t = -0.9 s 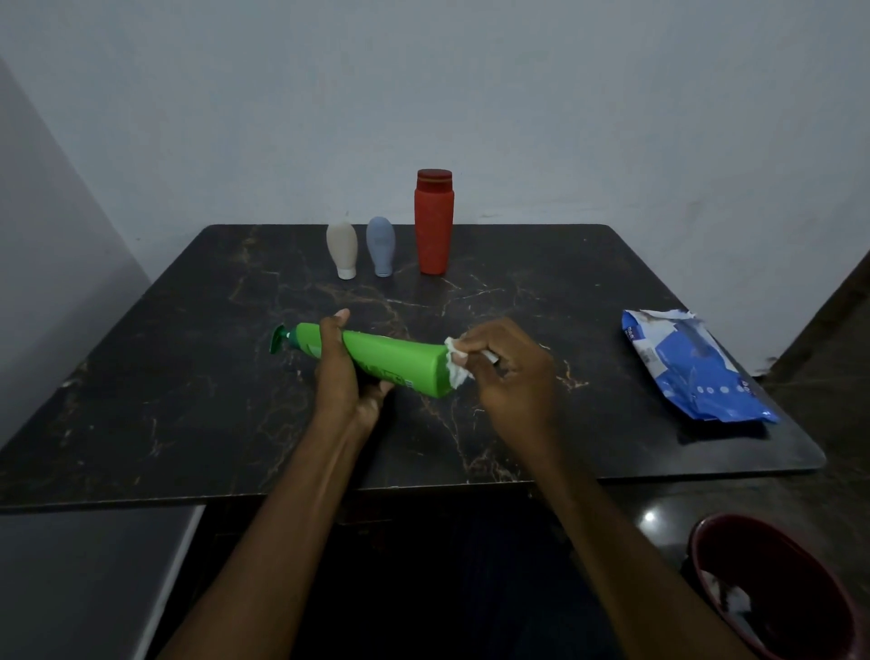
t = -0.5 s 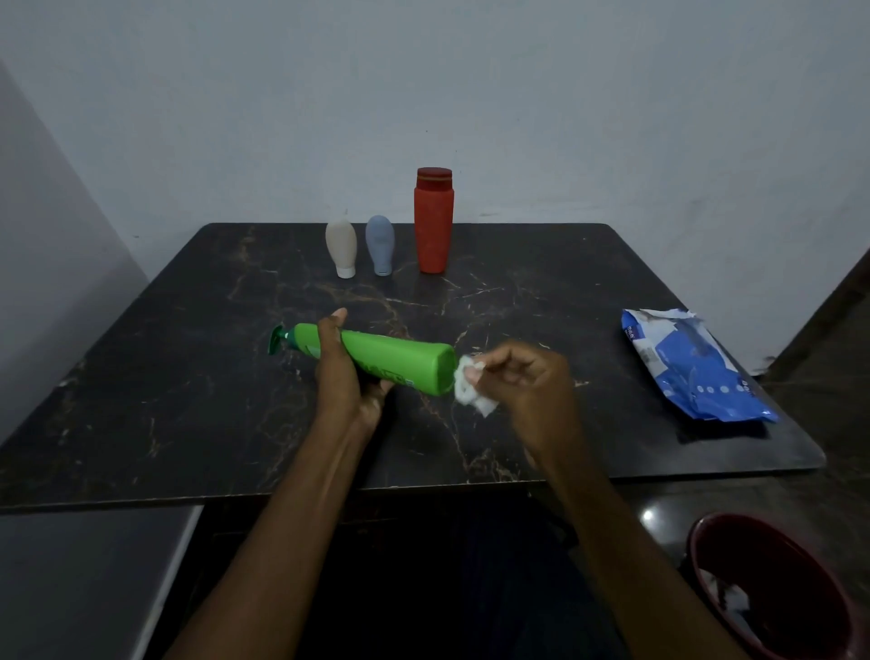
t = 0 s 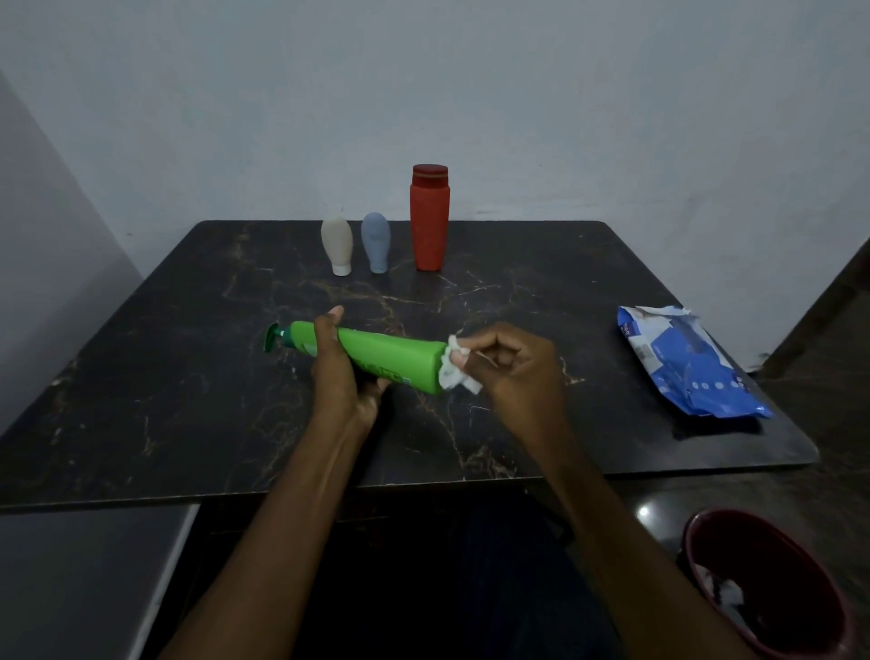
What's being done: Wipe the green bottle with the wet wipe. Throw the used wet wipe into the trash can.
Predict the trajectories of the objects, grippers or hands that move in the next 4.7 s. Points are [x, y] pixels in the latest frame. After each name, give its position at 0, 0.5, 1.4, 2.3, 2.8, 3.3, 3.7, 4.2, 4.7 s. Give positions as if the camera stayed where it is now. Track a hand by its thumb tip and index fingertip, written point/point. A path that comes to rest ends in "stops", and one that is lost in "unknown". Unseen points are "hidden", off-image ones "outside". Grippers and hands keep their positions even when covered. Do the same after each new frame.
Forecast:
green pump bottle: [364, 352] [367, 353] [367, 351] [489, 219] [519, 214] [500, 203] [495, 203] [494, 193] [494, 193]
white wet wipe: [455, 367] [463, 385] [449, 383] [497, 310] [522, 249] [501, 234] [496, 231] [519, 220] [569, 185]
left hand: [342, 311]/[349, 312] [343, 310]/[352, 313] [350, 306]/[359, 315] [546, 206]/[475, 199] [518, 210]/[529, 172] [506, 183]/[497, 164] [500, 179]/[488, 160] [506, 167]/[479, 139] [566, 194]/[560, 171]
right hand: [456, 355]/[458, 349] [458, 366]/[459, 369] [460, 376]/[457, 372] [487, 298]/[490, 285] [521, 243]/[511, 233] [502, 227]/[493, 220] [496, 225]/[489, 218] [519, 212]/[513, 205] [577, 184]/[575, 174]

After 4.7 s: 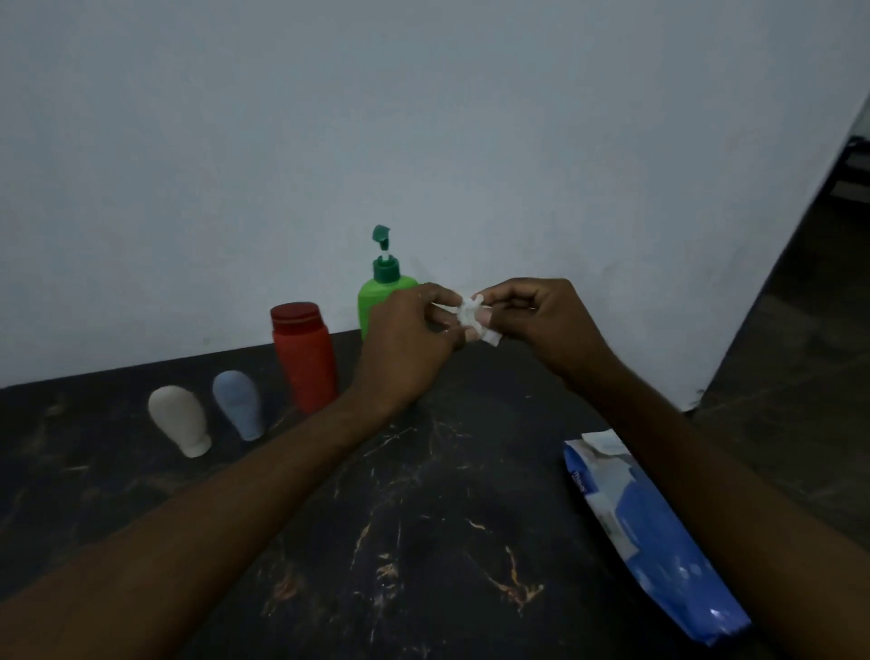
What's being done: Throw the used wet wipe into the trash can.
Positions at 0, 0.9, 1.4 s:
white wet wipe: [476, 318] [849, 477] [868, 644]
left hand: [473, 334]/[460, 304] [840, 466]/[836, 459] [855, 616]/[855, 618]
right hand: [484, 315]/[480, 301] [863, 481]/[861, 476] outside

